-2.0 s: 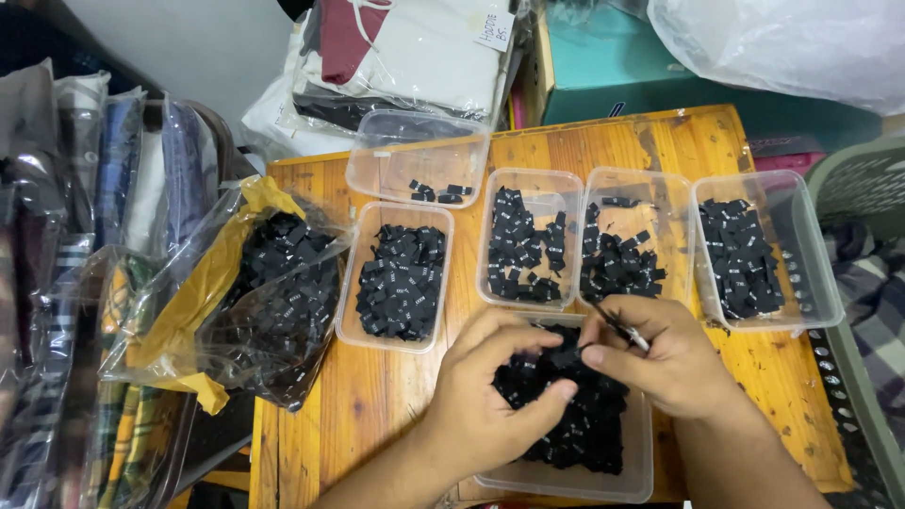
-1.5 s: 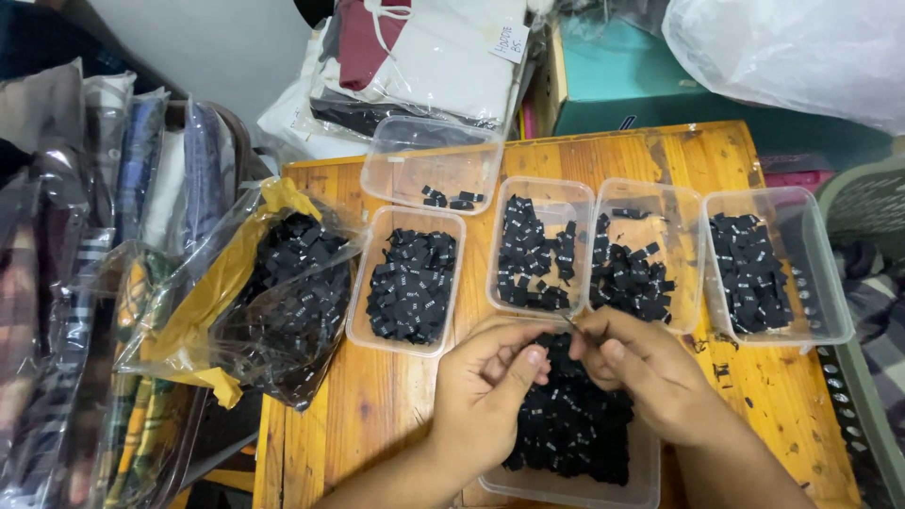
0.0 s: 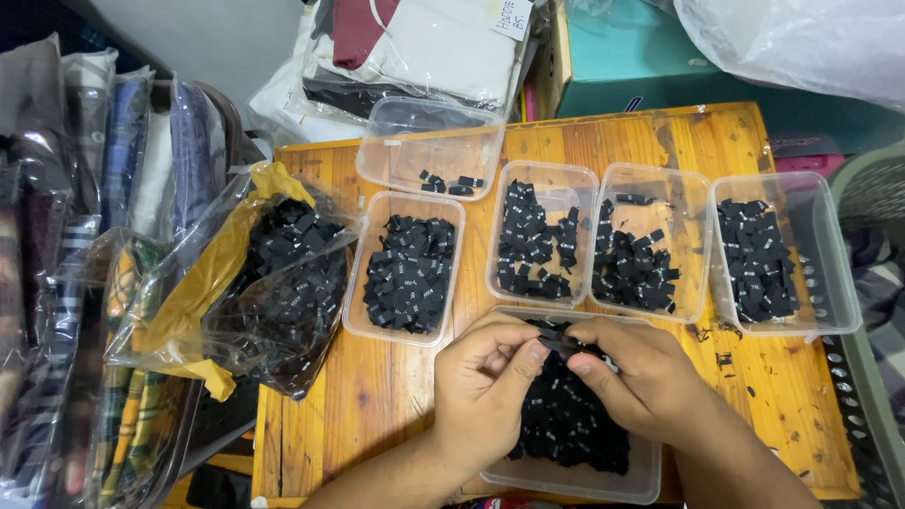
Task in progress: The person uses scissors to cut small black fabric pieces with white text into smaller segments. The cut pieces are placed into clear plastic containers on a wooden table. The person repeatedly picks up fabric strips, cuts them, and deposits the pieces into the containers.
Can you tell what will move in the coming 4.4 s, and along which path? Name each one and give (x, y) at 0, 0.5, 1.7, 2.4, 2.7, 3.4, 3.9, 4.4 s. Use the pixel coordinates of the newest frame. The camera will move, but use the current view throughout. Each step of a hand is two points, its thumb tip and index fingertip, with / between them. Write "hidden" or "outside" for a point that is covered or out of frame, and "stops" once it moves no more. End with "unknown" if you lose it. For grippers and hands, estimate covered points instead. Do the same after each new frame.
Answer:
small thread-snip scissors: (573, 342) (582, 337) (620, 337) (627, 324) (625, 319) (618, 323) (605, 331) (599, 341)
black fabric label with white text: (553, 341) (558, 343) (554, 360) (575, 355) (576, 349) (576, 352) (567, 345) (563, 350)
left hand: (543, 343)/(546, 338) (546, 345)/(553, 337) (550, 360)/(541, 314) (549, 352)/(555, 309) (541, 352)/(557, 310) (567, 363)/(565, 328) (562, 358)/(563, 332) (561, 357)/(554, 335)
right hand: (577, 363)/(568, 347) (588, 353)/(571, 335) (584, 343)/(580, 343) (592, 333)/(593, 342) (594, 329)/(595, 344) (588, 336)/(593, 349) (581, 335)/(580, 346) (575, 345)/(573, 342)

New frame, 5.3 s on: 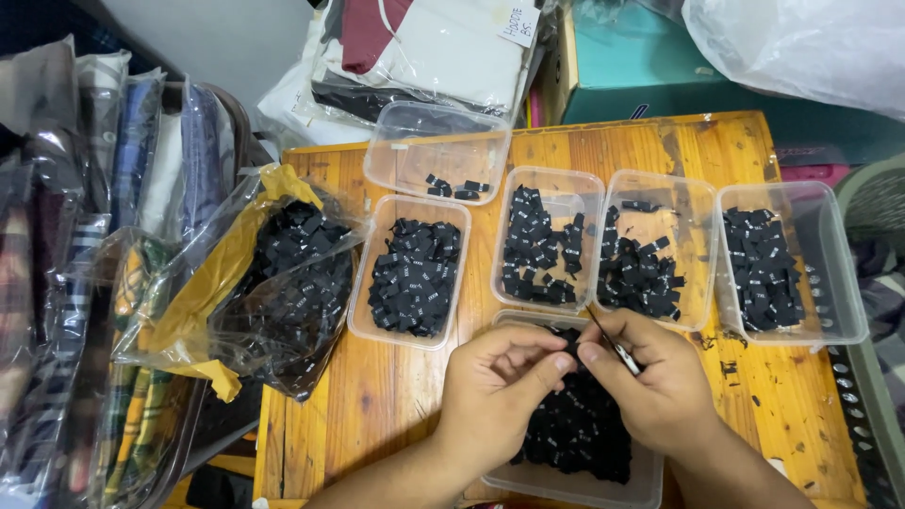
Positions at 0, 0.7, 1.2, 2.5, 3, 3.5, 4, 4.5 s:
left hand: (569, 363)/(565, 344) (561, 367)/(547, 329) (553, 362)/(545, 330) (567, 364)/(555, 334) stops

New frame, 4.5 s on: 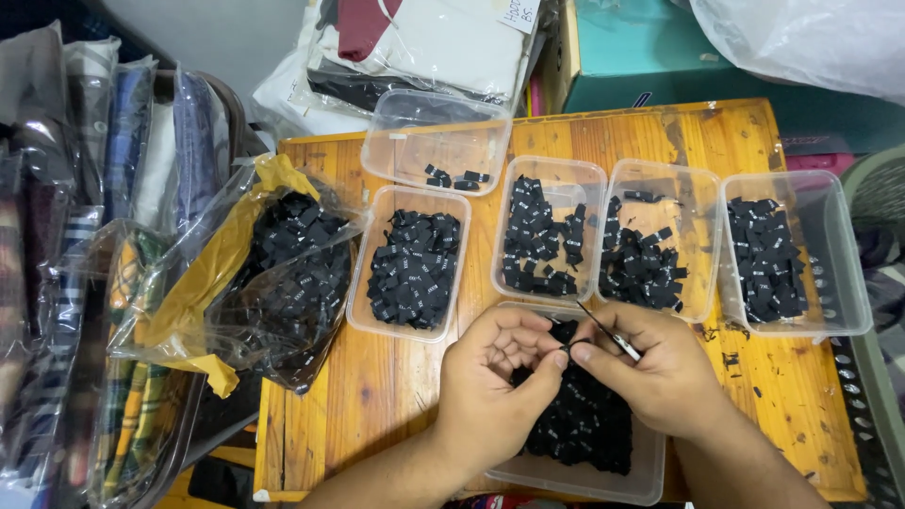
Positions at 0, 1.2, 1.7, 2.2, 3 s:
right hand: (577, 350)/(581, 348) (597, 352)/(589, 345) stops

